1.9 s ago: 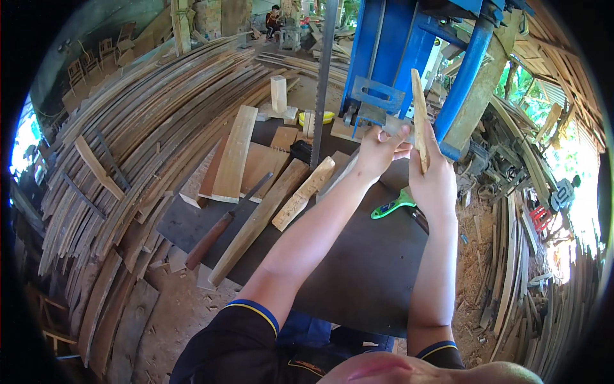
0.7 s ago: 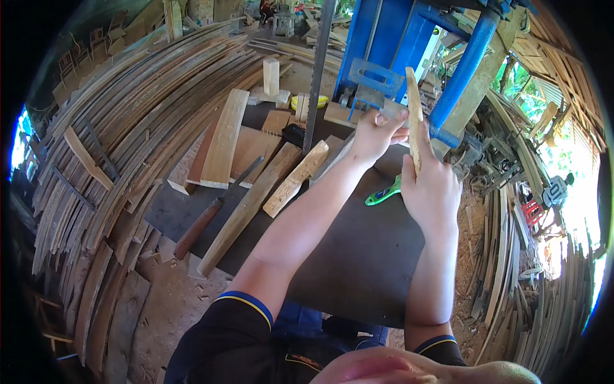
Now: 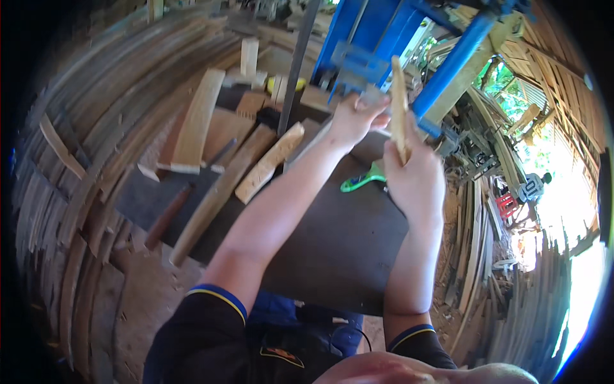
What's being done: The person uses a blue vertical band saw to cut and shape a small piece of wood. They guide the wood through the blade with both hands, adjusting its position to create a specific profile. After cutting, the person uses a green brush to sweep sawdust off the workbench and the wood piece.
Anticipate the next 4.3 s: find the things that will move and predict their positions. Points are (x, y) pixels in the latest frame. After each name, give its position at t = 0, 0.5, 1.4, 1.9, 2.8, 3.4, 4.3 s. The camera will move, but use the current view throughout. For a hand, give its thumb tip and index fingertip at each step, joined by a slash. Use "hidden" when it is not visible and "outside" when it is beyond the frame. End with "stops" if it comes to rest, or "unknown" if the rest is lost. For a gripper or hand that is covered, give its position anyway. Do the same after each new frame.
long pale wooden stick: (398, 108) (410, 108) (412, 111) (414, 129) (412, 97) (412, 94) (404, 90)
left hand: (387, 102)/(377, 110) (395, 104)/(386, 108) (401, 104)/(388, 111) (403, 107)/(390, 115) (395, 103)/(384, 109) (394, 106)/(387, 112) (358, 87)/(352, 92)
right hand: (396, 149)/(413, 118) (421, 133)/(425, 116) (412, 140)/(420, 108) (411, 160)/(419, 115) (410, 127)/(418, 100) (401, 131)/(418, 105) (373, 127)/(410, 100)

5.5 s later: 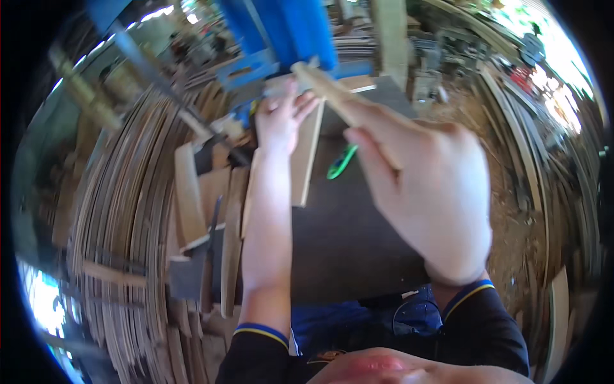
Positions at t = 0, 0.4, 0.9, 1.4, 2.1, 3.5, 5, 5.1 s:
long pale wooden stick: (341, 101) (317, 102) (351, 125) (335, 104) (300, 82) (287, 56) (295, 44) (281, 40)
left hand: (281, 90)/(278, 100) (285, 81)/(288, 90) (286, 81)/(292, 83) (287, 81)/(291, 82) (298, 77)/(302, 84) (290, 91)/(286, 77) (282, 95)/(281, 84) (281, 97)/(280, 88)
right hand: (369, 144)/(363, 115) (346, 132)/(335, 102) (375, 153)/(360, 119) (359, 123)/(340, 96) (310, 95)/(300, 75) (290, 113)/(293, 70) (279, 97)/(286, 60) (277, 93)/(279, 68)

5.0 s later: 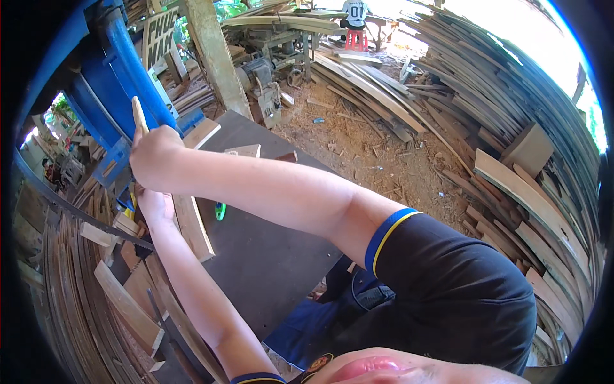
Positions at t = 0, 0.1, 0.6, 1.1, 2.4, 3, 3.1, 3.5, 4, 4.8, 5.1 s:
long pale wooden stick: (140, 121) (129, 122) (137, 123) (134, 115) (158, 148) (157, 146) (150, 135) (169, 152) (174, 153) (154, 147) (153, 149)
left hand: (148, 172)/(144, 163) (148, 174)/(144, 167) (150, 169)/(147, 168) (151, 156)/(155, 161) (157, 150)/(162, 150) (157, 151)/(162, 153) (159, 150)/(165, 153) (159, 147)/(166, 150) (159, 150)/(163, 156) (144, 163)/(150, 168) (152, 161)/(153, 165)
right hand: (145, 173)/(139, 139) (143, 171)/(136, 149) (142, 163)/(143, 151) (144, 145)/(144, 136) (186, 162)/(162, 140) (189, 161)/(164, 137) (173, 149)/(157, 129) (201, 183)/(182, 150) (211, 190)/(190, 151) (181, 180)/(166, 153) (195, 167)/(178, 151)

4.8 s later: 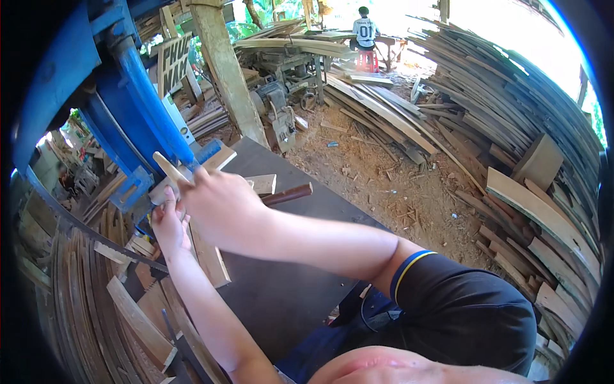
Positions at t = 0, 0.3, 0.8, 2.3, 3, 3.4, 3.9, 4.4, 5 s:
long pale wooden stick: (177, 177) (175, 179) (166, 175) (196, 189) (170, 164) (169, 166) (156, 164) (157, 160) (164, 163)
left hand: (165, 188)/(171, 192) (173, 186)/(173, 190) (173, 181)/(177, 185) (178, 173)/(184, 176) (172, 178)/(178, 189) (173, 179)/(177, 184) (165, 197)/(162, 194) (167, 198)/(159, 194) (172, 191)/(170, 194)
right hand: (204, 211)/(188, 183) (218, 199)/(200, 182) (197, 181)/(186, 175) (235, 200)/(212, 181) (199, 178)/(195, 166) (203, 187)/(195, 173) (179, 201)/(176, 175) (175, 205)/(173, 177) (188, 202)/(181, 173)

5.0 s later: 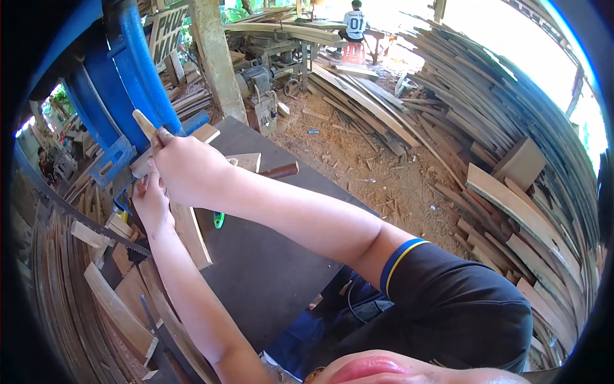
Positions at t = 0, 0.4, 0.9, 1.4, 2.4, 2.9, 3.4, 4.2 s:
long pale wooden stick: (149, 132) (136, 124) (148, 121) (144, 126) (142, 115) (138, 114) (146, 109) (144, 116)
right hand: (171, 174)/(165, 143) (156, 164)/(153, 140) (158, 169)/(161, 130) (174, 176)/(162, 128) (153, 162)/(150, 125) (141, 141)/(144, 118) (143, 137)/(153, 126) (150, 162)/(148, 128)

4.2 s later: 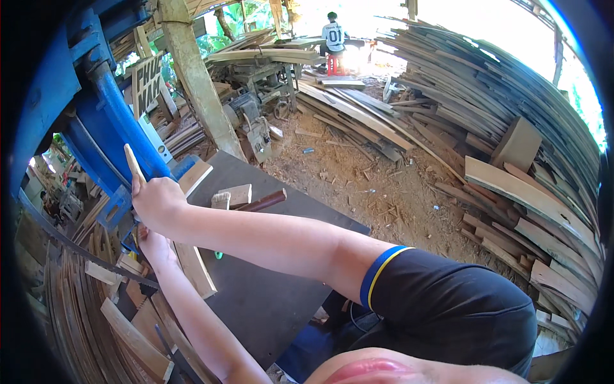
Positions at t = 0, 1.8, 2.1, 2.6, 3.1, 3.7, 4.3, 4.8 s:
long pale wooden stick: (135, 169) (186, 213) (190, 211) (204, 218) (199, 221) (167, 208) (147, 183) (144, 169)
left hand: (151, 215)/(148, 210) (143, 206)/(148, 208) (149, 204)/(153, 207) (151, 204)/(155, 210) (154, 202)/(163, 207) (146, 212)/(152, 214) stops
right hand: (147, 210)/(141, 179) (232, 247)/(203, 213) (240, 243)/(210, 209) (257, 253)/(226, 218) (246, 242)/(218, 216) (199, 236)/(185, 212) (165, 217)/(160, 193) (162, 213)/(154, 185)

